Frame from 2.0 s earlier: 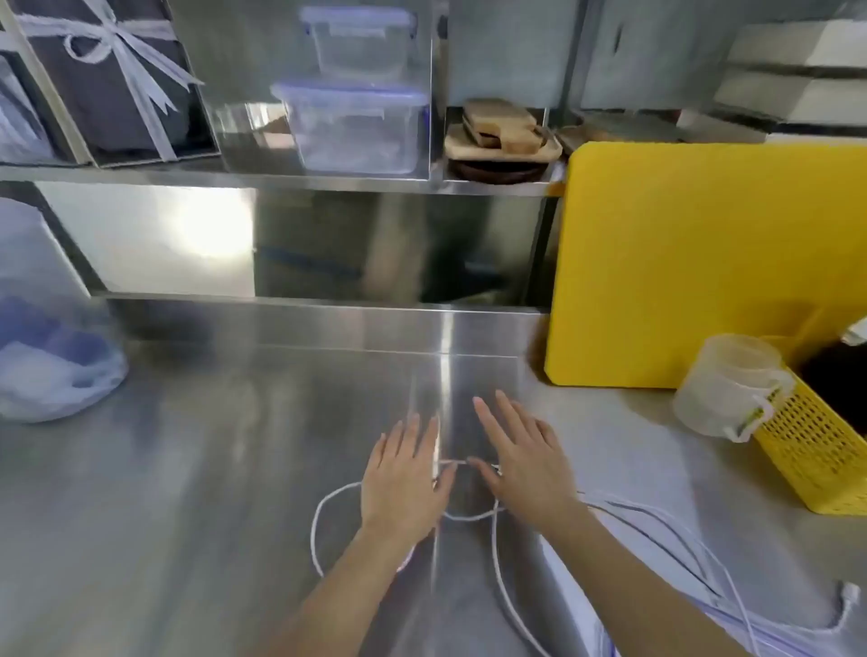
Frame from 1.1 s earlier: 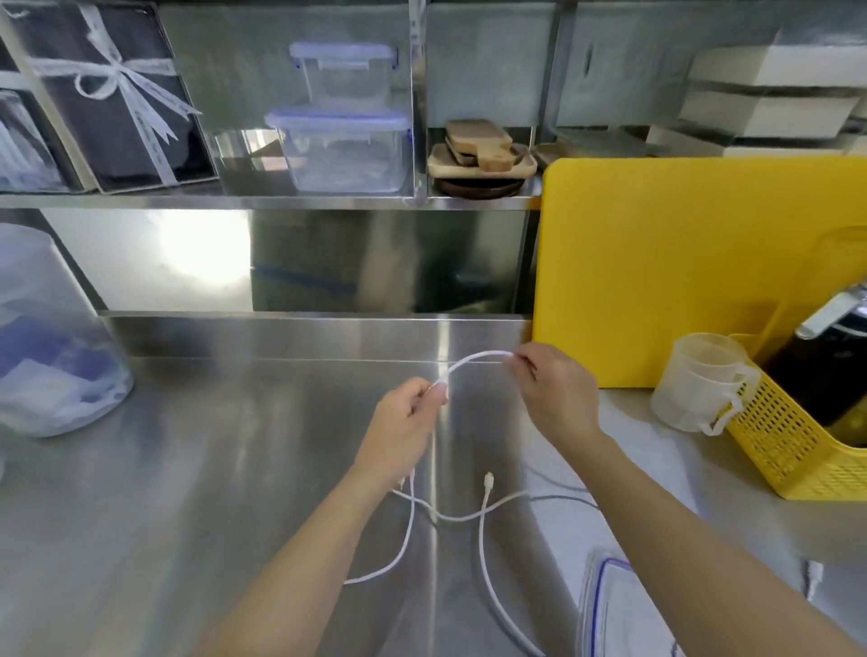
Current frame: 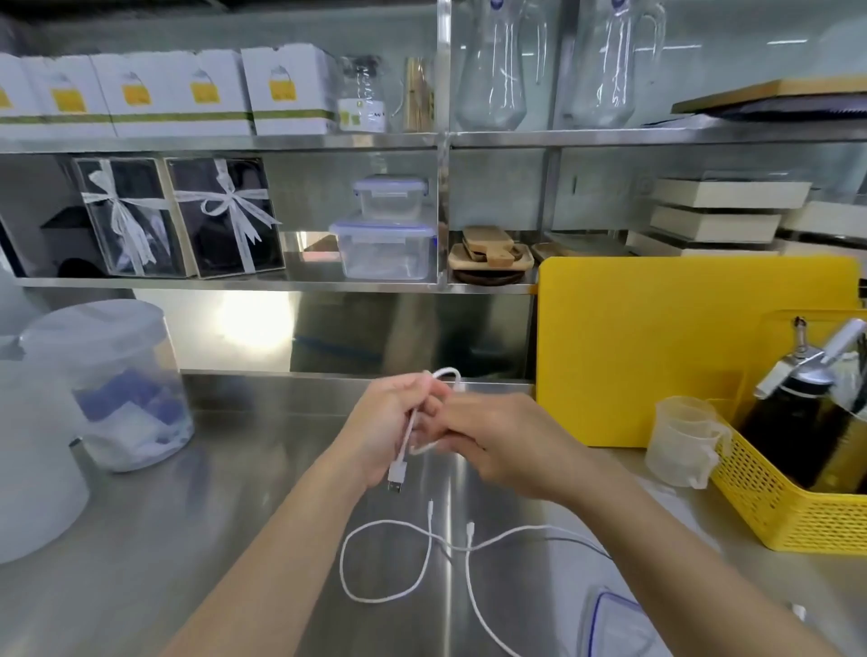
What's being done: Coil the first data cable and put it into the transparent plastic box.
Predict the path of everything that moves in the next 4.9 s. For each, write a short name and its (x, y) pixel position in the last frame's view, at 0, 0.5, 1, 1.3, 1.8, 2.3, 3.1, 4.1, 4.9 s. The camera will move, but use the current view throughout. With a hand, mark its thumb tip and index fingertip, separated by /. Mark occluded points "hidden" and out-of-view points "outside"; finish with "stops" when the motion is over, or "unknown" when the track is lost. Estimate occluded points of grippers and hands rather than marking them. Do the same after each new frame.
white USB data cable: (440, 393) (459, 410) (458, 406) (449, 390) (441, 382) (346, 335) (415, 412) (385, 422) (420, 474)
left hand: (429, 376)/(454, 404) (448, 384)/(461, 426) (434, 371)/(425, 409) (414, 379)/(409, 412) (396, 342)/(382, 381) (268, 277)/(277, 303) (444, 358)/(443, 412) (378, 348)/(387, 399) (437, 414)/(418, 454)
right hand: (437, 435)/(429, 438) (441, 391)/(452, 412) (456, 370)/(433, 381) (465, 369)/(442, 394) (472, 388)/(462, 392) (463, 439)/(441, 437) (431, 385)/(454, 388) (422, 521)/(415, 497) (430, 437)/(430, 421)

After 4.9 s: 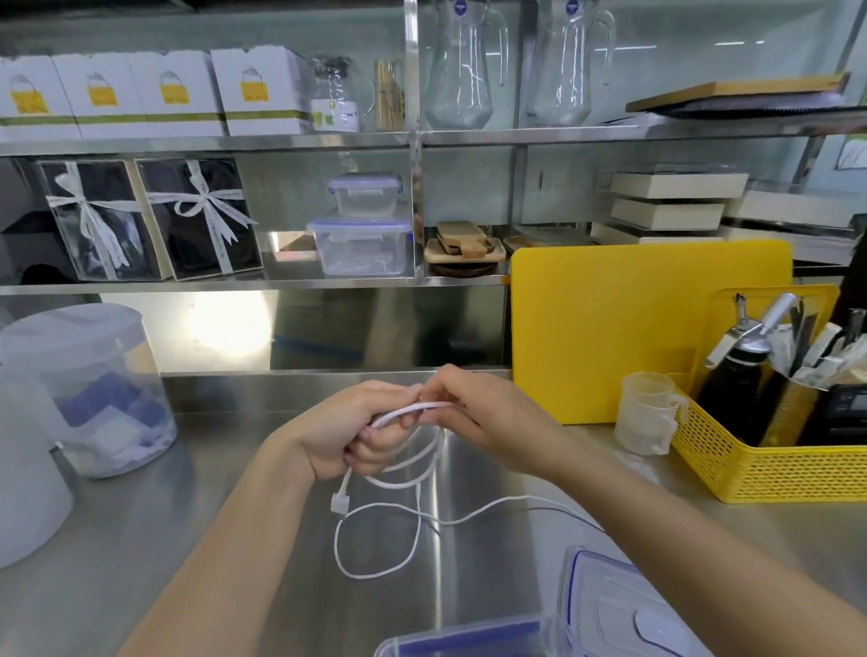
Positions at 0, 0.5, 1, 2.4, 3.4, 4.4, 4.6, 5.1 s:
white USB data cable: (410, 440) (425, 416) (425, 408) (464, 432) (454, 432) (472, 459) (461, 465) (441, 457)
left hand: (424, 387)/(408, 422) (413, 358)/(446, 373) (394, 373)/(415, 362) (446, 395)/(473, 391) (432, 384)/(452, 373) (464, 446)/(441, 427) (430, 428)/(425, 418) (436, 487)/(458, 464)
right hand: (418, 407)/(417, 395) (453, 364)/(451, 401) (477, 418)/(482, 439) (457, 429)/(457, 412) (469, 380)/(455, 388) (473, 418)/(469, 427) (454, 424)/(452, 432) (461, 447)/(447, 443)

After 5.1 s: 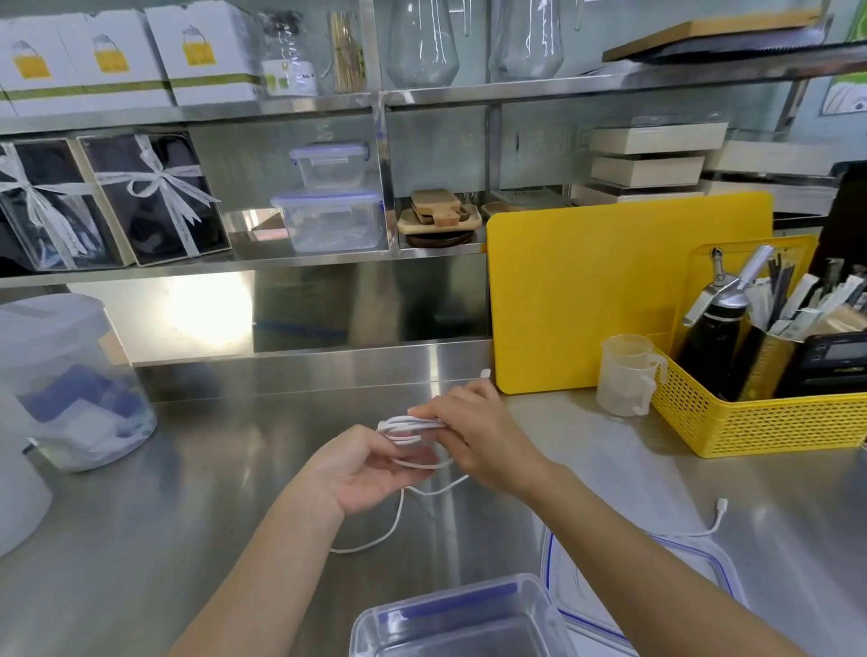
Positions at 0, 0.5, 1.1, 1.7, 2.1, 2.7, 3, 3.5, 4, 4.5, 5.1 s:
white USB data cable: (410, 431) (434, 430) (431, 423) (434, 456) (439, 455) (442, 453) (439, 456) (437, 463) (441, 483) (433, 563) outside
left hand: (407, 461)/(430, 436) (427, 452)/(437, 454) (406, 417)/(420, 416) (417, 441)/(427, 439) (420, 431)/(432, 439) (431, 418)/(447, 440) (428, 428)/(437, 446) (429, 438)/(433, 456) (432, 467)/(433, 456) (417, 554)/(417, 541) (424, 649)/(407, 649)
right hand: (428, 420)/(415, 417) (451, 423)/(444, 425) (469, 442)/(446, 437) (436, 452)/(452, 427) (453, 440)/(453, 419) (454, 423)/(458, 425) (458, 428)/(461, 431) (439, 437)/(456, 439) (444, 463)/(455, 458) (434, 549)/(447, 541) outside/(455, 649)

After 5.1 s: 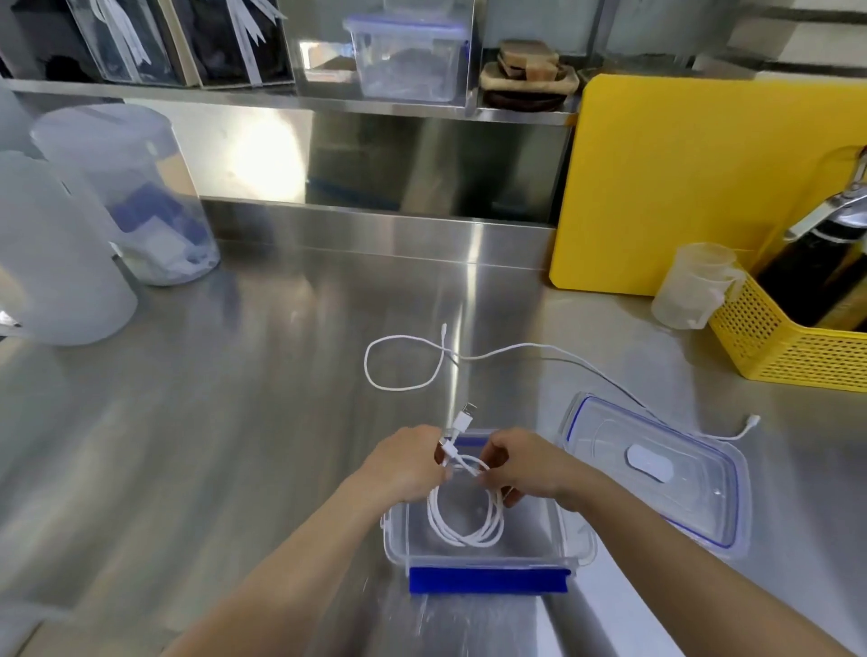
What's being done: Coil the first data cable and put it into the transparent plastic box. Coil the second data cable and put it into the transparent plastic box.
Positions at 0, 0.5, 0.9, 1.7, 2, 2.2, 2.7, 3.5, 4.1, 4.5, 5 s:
white USB data cable: (465, 499) (472, 502) (469, 457) stops
thin white data cable: (488, 355) (488, 355) (488, 355) (489, 361) (507, 315) (509, 300) (559, 231) (503, 253) (526, 204) (486, 210) (456, 269)
left hand: (452, 466)/(438, 462) (443, 468)/(440, 451) (454, 415)/(439, 404) (476, 352)/(472, 357) (483, 330)/(482, 346) (495, 307)/(493, 326) (464, 305)/(453, 320) (487, 316)/(469, 316) (461, 300)/(459, 313) (366, 190)/(385, 190) (352, 199)/(383, 205)
right hand: (476, 477)/(479, 470) (487, 478)/(489, 484) (490, 434)/(495, 424) (513, 374)/(516, 374) (522, 309)/(528, 326) (520, 307)/(516, 292) (618, 225)/(609, 237) (515, 246)/(511, 253) (562, 207)/(555, 218) (537, 260)/(544, 249) (512, 293)/(501, 299)

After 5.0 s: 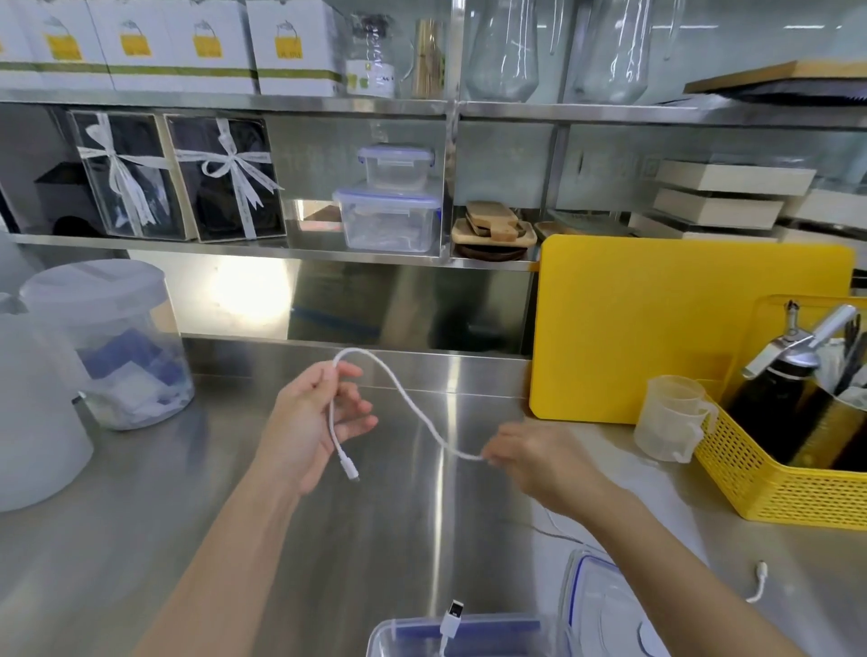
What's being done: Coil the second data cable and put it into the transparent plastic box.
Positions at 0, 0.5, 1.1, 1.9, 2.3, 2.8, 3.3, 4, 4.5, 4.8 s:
thin white data cable: (436, 433) (430, 436) (459, 424) (452, 412) (374, 356) (377, 387) (432, 451) (455, 451) (396, 412) (428, 477)
left hand: (333, 367)/(363, 375) (431, 434)/(443, 460) (430, 397)/(426, 432) (427, 427)/(420, 451) (313, 360)/(326, 359) (323, 359)/(328, 373) (448, 416)/(464, 448) (448, 418)/(456, 448) (369, 360)/(382, 387) (437, 405)/(437, 445)
right hand: (495, 453)/(484, 456) (441, 421)/(438, 427) (463, 389)/(468, 426) (528, 370)/(529, 377) (515, 420)/(504, 401) (499, 444)/(472, 437) (448, 420)/(445, 431) (485, 408)/(481, 404) (454, 498)/(452, 496) (433, 479)/(422, 485)

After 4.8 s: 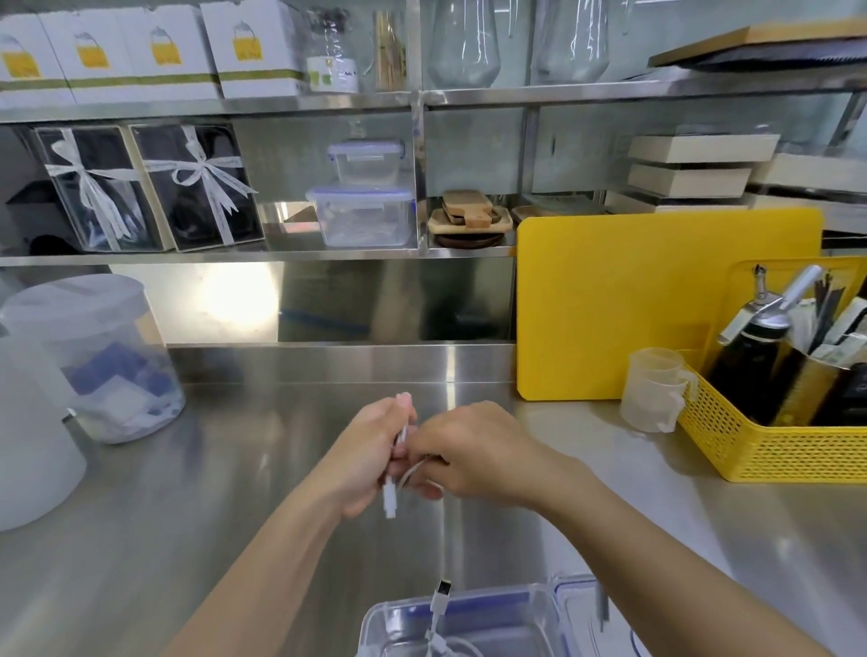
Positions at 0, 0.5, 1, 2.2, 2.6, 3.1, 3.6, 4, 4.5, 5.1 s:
thin white data cable: (405, 461) (406, 472) (414, 487) (430, 455) (408, 447) (425, 463) (424, 468) (432, 471) (415, 455) (430, 467)
left hand: (411, 391)/(412, 430) (423, 438)/(430, 462) (422, 428)/(390, 473) (408, 411)/(420, 435) (375, 401)/(396, 417) (398, 424)/(418, 438) (393, 438)/(412, 449) (407, 435)/(421, 450) (388, 410)/(401, 427) (411, 426)/(419, 446)
right hand: (410, 461)/(400, 468) (411, 454)/(415, 452) (428, 439)/(421, 440) (444, 438)/(443, 450) (464, 475)/(464, 478) (466, 446)/(458, 443) (448, 445)/(445, 444) (442, 478)/(452, 453) (458, 456)/(462, 459) (438, 427)/(434, 444)

